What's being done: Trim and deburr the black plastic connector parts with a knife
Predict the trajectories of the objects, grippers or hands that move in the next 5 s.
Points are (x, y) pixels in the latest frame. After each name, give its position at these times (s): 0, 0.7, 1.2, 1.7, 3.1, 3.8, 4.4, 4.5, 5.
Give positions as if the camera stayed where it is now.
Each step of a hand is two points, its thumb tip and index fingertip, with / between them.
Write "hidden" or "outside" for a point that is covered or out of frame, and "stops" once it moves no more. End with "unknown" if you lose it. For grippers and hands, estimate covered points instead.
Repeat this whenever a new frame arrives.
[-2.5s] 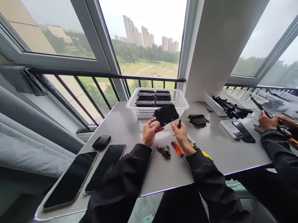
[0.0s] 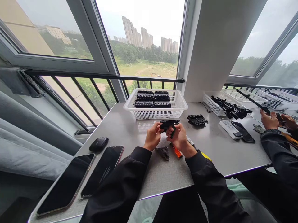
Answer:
black plastic connector plate: (169, 125) (159, 119) (165, 120) (165, 121) (176, 127) (169, 124) (167, 124) (167, 125) (172, 126)
green lighter: (173, 133) (173, 128) (182, 126) (179, 125) (169, 136) (173, 132) (178, 128) (175, 130) (167, 135)
left hand: (162, 130)/(163, 126) (157, 123)/(152, 121) (158, 122)/(159, 123) (160, 124)/(158, 123) (166, 130)/(168, 125) (162, 127)/(162, 124) (160, 125)/(159, 122) (161, 126)/(160, 123) (164, 129)/(165, 126)
right hand: (174, 126)/(174, 131) (163, 130)/(171, 130) (175, 126)/(180, 125) (174, 124)/(175, 128) (169, 130)/(169, 136) (175, 127)/(175, 132) (179, 124)/(179, 130) (177, 125)/(177, 131) (168, 127)/(168, 136)

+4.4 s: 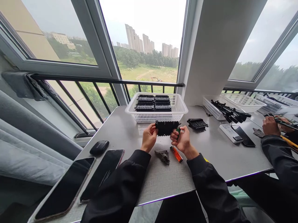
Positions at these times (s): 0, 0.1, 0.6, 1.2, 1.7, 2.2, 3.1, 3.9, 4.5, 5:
black plastic connector plate: (167, 128) (168, 128) (173, 129) (165, 126) (168, 128) (166, 127) (170, 128) (163, 123) (165, 129) (171, 125)
green lighter: (178, 132) (176, 134) (168, 139) (177, 131) (181, 130) (179, 132) (175, 136) (176, 135) (185, 129) (187, 129)
left hand: (160, 129)/(159, 126) (161, 130)/(161, 126) (164, 132)/(165, 129) (162, 133)/(157, 125) (166, 131)/(163, 127) (164, 133)/(163, 128) (164, 135)/(165, 132) (161, 128)/(158, 123) (160, 128)/(160, 123) (167, 132)/(165, 126)
right hand: (179, 128)/(179, 134) (177, 128)/(177, 135) (168, 131)/(168, 139) (169, 131)/(175, 131) (176, 130)/(178, 131) unknown

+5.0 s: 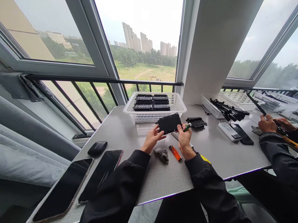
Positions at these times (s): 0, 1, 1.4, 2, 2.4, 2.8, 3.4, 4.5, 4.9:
black plastic connector plate: (169, 124) (170, 123) (172, 125) (172, 125) (166, 122) (168, 124) (166, 123) (161, 122) (168, 130)
green lighter: (186, 128) (169, 139) (170, 139) (169, 138) (176, 135) (177, 134) (181, 127) (164, 141) (166, 142)
left hand: (165, 131)/(164, 125) (163, 131)/(161, 125) (165, 133)/(163, 126) (164, 132)/(162, 126) (160, 130)/(158, 124) (161, 131)/(159, 125) (160, 129)/(158, 124) (156, 127)/(151, 127) (159, 134)/(158, 133)
right hand: (178, 125)/(184, 130) (168, 133)/(169, 138) (168, 133)/(169, 138) (169, 130)/(169, 137) (176, 127)/(176, 134) (176, 128)/(177, 134) (175, 123)/(179, 130) (162, 141)/(164, 140) (177, 124)/(176, 129)

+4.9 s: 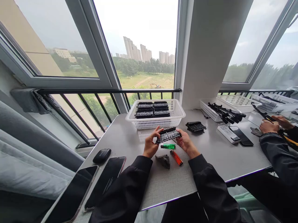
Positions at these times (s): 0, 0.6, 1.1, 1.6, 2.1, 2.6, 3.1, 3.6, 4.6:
black plastic connector plate: (169, 134) (167, 135) (163, 134) (162, 126) (166, 109) (166, 110) (165, 110) (162, 110) (161, 110)
flat file with yellow and black handle: (198, 156) (198, 156) (194, 155) (208, 126) (185, 101) (175, 107) (175, 103) (171, 104) (170, 105)
left hand: (160, 139)/(159, 138) (163, 136)/(159, 130) (160, 136)/(156, 131) (158, 126)/(153, 123) (163, 108)/(157, 105) (164, 108)/(159, 105) (162, 109)/(157, 105) (159, 108)/(155, 105) (157, 108)/(152, 104)
right hand: (177, 128)/(176, 134) (181, 137)/(181, 138) (193, 160)/(194, 155) (208, 136)/(204, 129) (185, 102)/(187, 110) (176, 108)/(182, 113) (176, 106)/(183, 112) (174, 106)/(182, 112) (173, 106)/(181, 113)

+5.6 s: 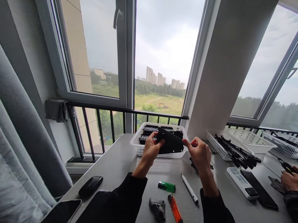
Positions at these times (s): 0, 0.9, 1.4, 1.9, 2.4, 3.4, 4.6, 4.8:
black plastic connector plate: (169, 142) (178, 150) (174, 149) (170, 140) (175, 148) (165, 146) (164, 145) (163, 144)
flat file with yellow and black handle: (184, 142) (196, 134) (192, 139) (191, 140) (191, 140) (175, 144) (173, 145) (187, 141)
left hand: (167, 140)/(162, 134) (174, 146)/(171, 139) (174, 143)/(168, 138) (163, 134)/(163, 132) (176, 146)/(170, 140) (169, 141)/(165, 139) (166, 140)/(162, 137) (164, 139)/(160, 136)
right hand: (186, 139)/(194, 149) (183, 140)/(191, 138) (185, 140)/(187, 142) (182, 141)/(185, 142) (183, 140)/(185, 141) (175, 144)/(176, 158) (175, 144)/(177, 157) (185, 140)/(185, 152)

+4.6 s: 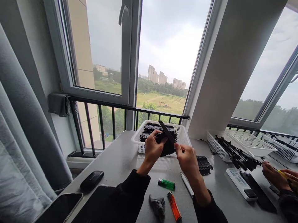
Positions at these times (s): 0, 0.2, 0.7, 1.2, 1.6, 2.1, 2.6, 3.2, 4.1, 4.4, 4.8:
black plastic connector plate: (166, 143) (164, 142) (165, 142) (167, 141) (175, 146) (171, 141) (170, 140) (169, 140) (168, 138) (171, 141) (168, 139)
flat file with yellow and black handle: (175, 144) (189, 140) (189, 139) (185, 145) (191, 142) (189, 139) (189, 140) (190, 142) (192, 141) (184, 143) (191, 140)
left hand: (167, 138)/(164, 135) (165, 138)/(162, 134) (167, 138)/(163, 133) (164, 134)/(159, 128) (172, 142)/(170, 136) (169, 138)/(165, 134) (167, 138)/(165, 134) (167, 138)/(164, 134) (166, 136)/(163, 132) (168, 138)/(166, 134) (166, 137)/(164, 132)
right hand: (177, 143)/(178, 156) (187, 139)/(187, 151) (188, 138)/(186, 149) (176, 144)/(178, 148) (184, 140)/(185, 143) (189, 138)/(193, 149) (188, 139)/(195, 149) (187, 140)/(195, 150) (190, 139)/(197, 149) (183, 140)/(191, 150) (189, 138)/(196, 149)

